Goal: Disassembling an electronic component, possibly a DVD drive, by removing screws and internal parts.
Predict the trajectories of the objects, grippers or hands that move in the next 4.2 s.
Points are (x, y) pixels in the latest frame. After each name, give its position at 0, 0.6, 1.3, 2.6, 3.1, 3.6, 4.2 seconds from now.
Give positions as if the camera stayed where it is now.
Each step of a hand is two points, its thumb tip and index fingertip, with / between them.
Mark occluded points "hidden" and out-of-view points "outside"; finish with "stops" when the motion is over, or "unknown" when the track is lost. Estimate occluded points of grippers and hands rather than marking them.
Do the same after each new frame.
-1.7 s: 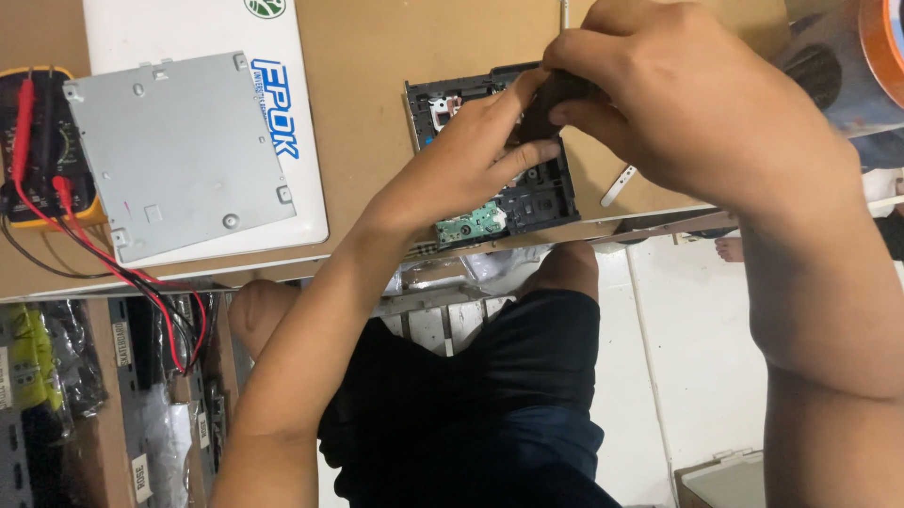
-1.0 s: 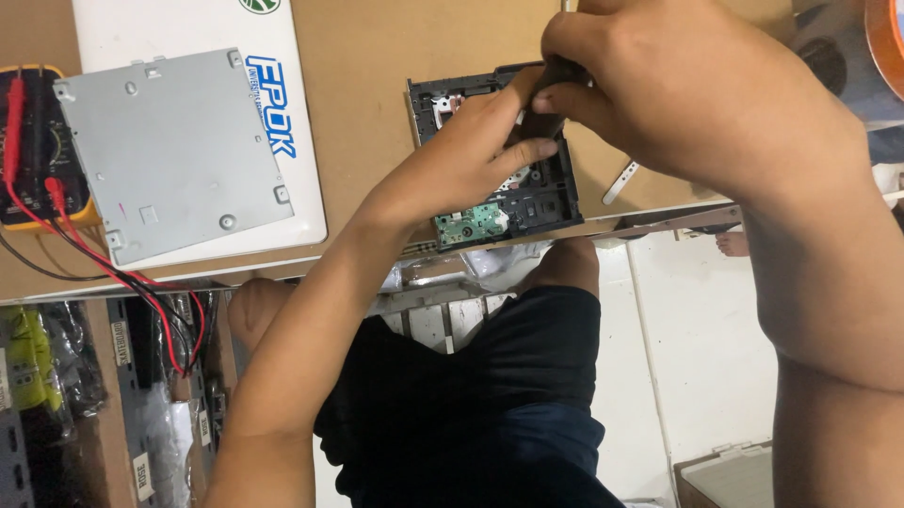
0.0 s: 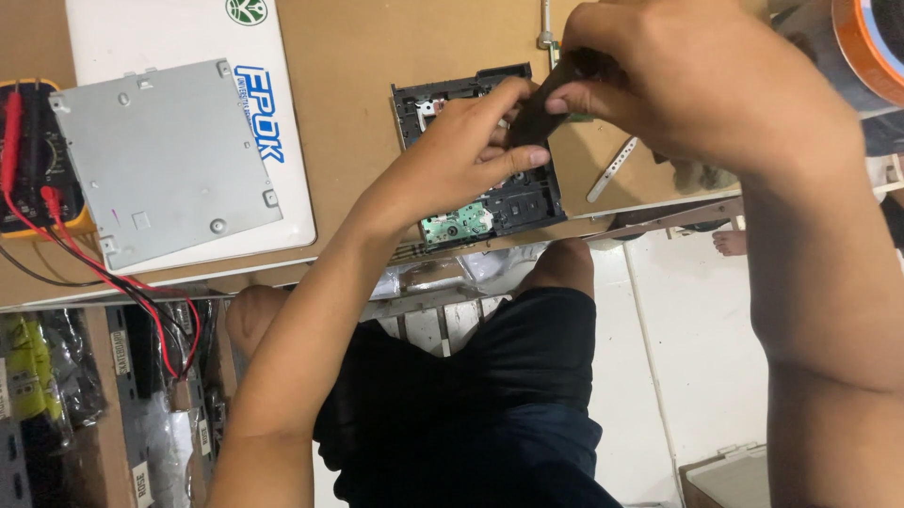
black electric screwdriver: (548, 102) (554, 99) (550, 107) hidden hidden (524, 127) (522, 132)
left hand: (546, 155)/(540, 118) (542, 143)/(543, 118) (538, 153)/(542, 108) (529, 159)/(538, 108) (531, 162)/(540, 109) (524, 161)/(531, 126) (495, 156)/(504, 151)
right hand: (565, 94)/(600, 73) (555, 110)/(589, 84) (563, 122)/(563, 75) unknown

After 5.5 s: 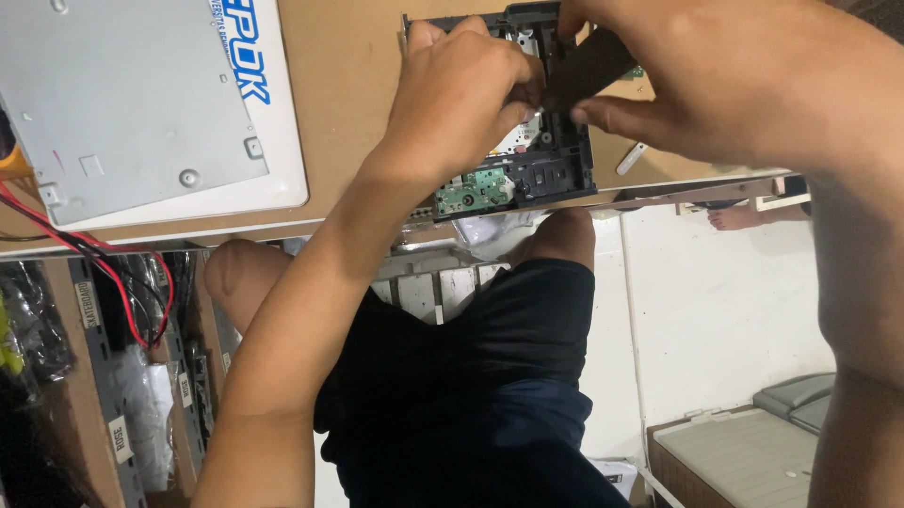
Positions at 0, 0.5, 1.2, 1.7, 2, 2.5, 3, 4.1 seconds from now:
black electric screwdriver: (590, 66) (582, 79) (617, 40) (659, 35) (703, 80) (668, 168) (649, 195) (646, 222)
left hand: (520, 103)/(529, 110) (513, 99)/(532, 107) (490, 34)/(509, 0) (471, 70)/(483, 42) (496, 99)/(505, 76) (503, 90)/(540, 87) (542, 90)/(545, 82) (552, 85)/(557, 79)
right hand: (599, 106)/(583, 56) (591, 113)/(581, 73) (601, 76)/(615, 11) (637, 64)/(661, 17) (699, 92)/(745, 50) (670, 174)/(703, 169) (651, 202)/(683, 192) (643, 236)/(677, 207)

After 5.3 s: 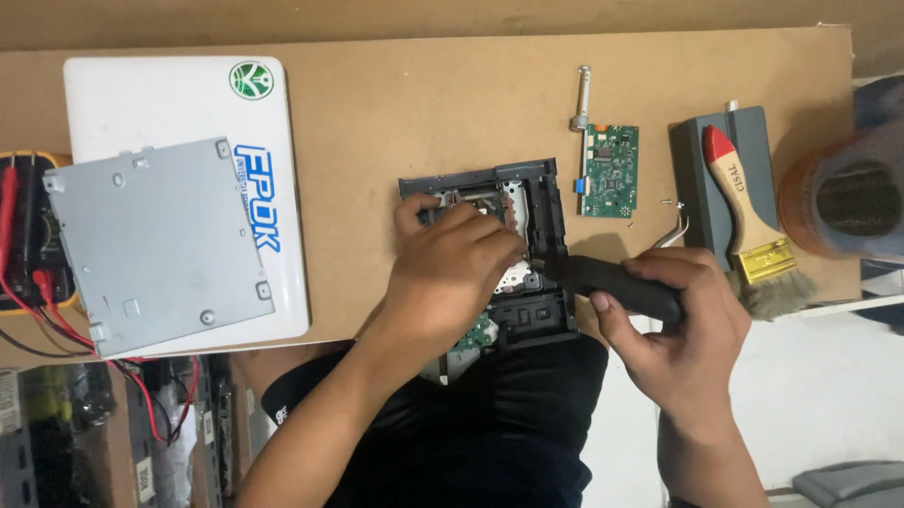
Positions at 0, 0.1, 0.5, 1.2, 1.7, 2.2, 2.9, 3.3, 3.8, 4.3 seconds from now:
black electric screwdriver: (614, 285) (606, 288) (595, 285) (582, 281) (577, 285) (527, 273) (543, 273) (555, 260) (533, 261) (548, 242)
left hand: (511, 251)/(513, 261) (509, 254)/(514, 260) (488, 256)/(504, 271) (481, 254)/(494, 278) (479, 260)/(493, 276) (485, 257)/(501, 272) (483, 253)/(504, 267) (508, 255)/(509, 259) (513, 248)/(507, 259) (503, 255)/(509, 262)
right hand: (601, 289)/(639, 272) (596, 291)/(632, 274) (586, 287)/(618, 272) (570, 286)/(604, 267) (563, 288)/(592, 267) (555, 306)/(537, 280) (565, 285)/(563, 258) (541, 272)/(601, 247) (526, 270)/(563, 247) (531, 261)/(572, 222)

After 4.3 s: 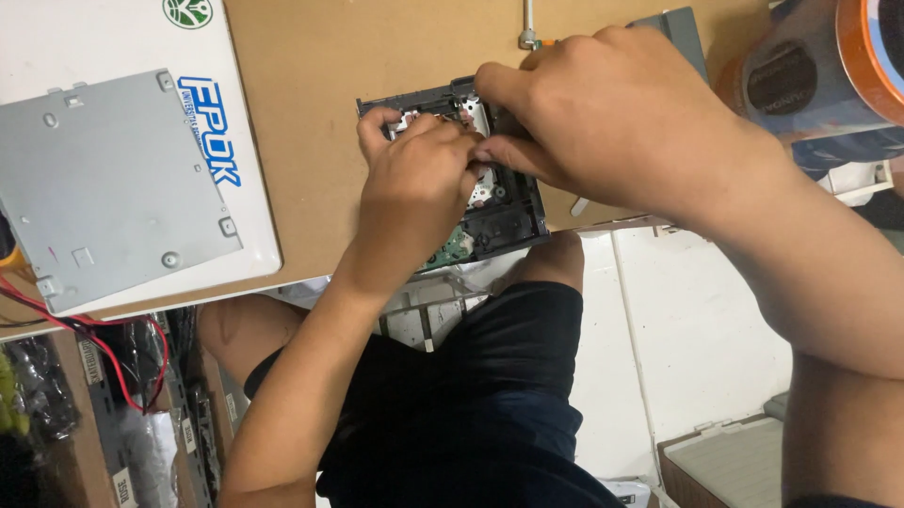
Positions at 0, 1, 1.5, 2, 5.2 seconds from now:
black electric screwdriver: (506, 130) (503, 141) (522, 138) (514, 138) (567, 131)
left hand: (466, 169)/(473, 175) (471, 171)/(470, 177) (478, 170)/(478, 173) (475, 165)/(472, 174) (476, 169)/(500, 130)
right hand: (492, 153)/(526, 105) (503, 167)/(501, 115) (535, 171)/(525, 136) (527, 168)/(524, 133) (544, 129)/(574, 105)

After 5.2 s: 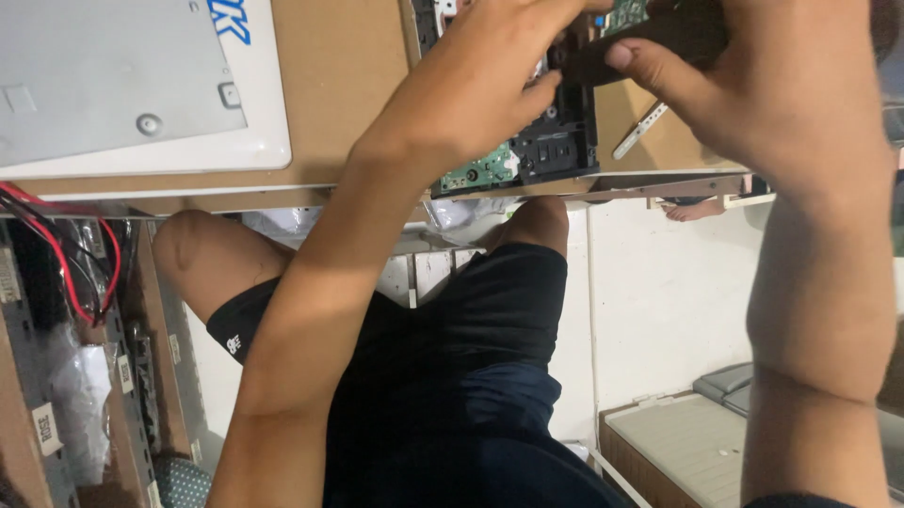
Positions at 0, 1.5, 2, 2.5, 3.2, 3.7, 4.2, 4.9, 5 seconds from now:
black electric screwdriver: (650, 45) (613, 117) (606, 128) (604, 125) (653, 109) (599, 85) (553, 64) (487, 28) (477, 38)
left hand: (543, 75)/(590, 24) (448, 77)/(438, 70) (415, 110)/(411, 116) (409, 91)/(401, 82) outside outside outside (478, 96)/(500, 46) (482, 95)/(500, 70)
right hand: (623, 41)/(667, 13) (601, 134)/(628, 118) (615, 144)/(637, 133) (620, 141)/(640, 136) (661, 120)/(684, 106) (611, 87)/(634, 45) (552, 66)/(570, 33) (526, 82)/(470, 74) (524, 103)/(466, 91)

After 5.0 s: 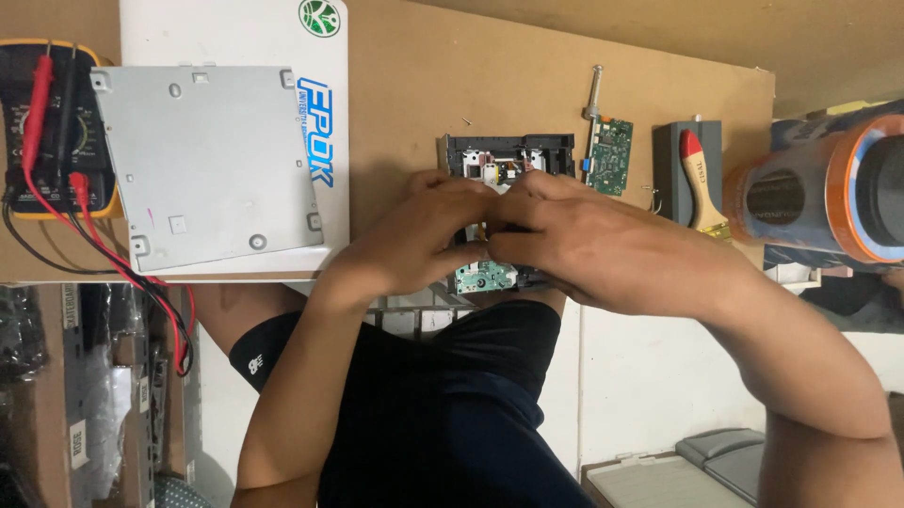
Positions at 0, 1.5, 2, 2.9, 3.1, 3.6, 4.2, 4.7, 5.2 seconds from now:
left hand: (496, 247)/(510, 226) (524, 254)/(536, 189) (519, 267)/(516, 194) (499, 259)/(496, 240) (513, 245)/(503, 227) (524, 241)/(507, 233) (524, 261)/(529, 202) (487, 239)/(483, 230) (480, 245)/(477, 241)
right hand: (525, 270)/(487, 258) (503, 232)/(516, 200) (517, 260)/(512, 226) (540, 295)/(500, 245) (502, 283)/(514, 224) (489, 253)/(520, 224) (549, 265)/(517, 248) (549, 247)/(517, 251) (560, 250)/(541, 245)

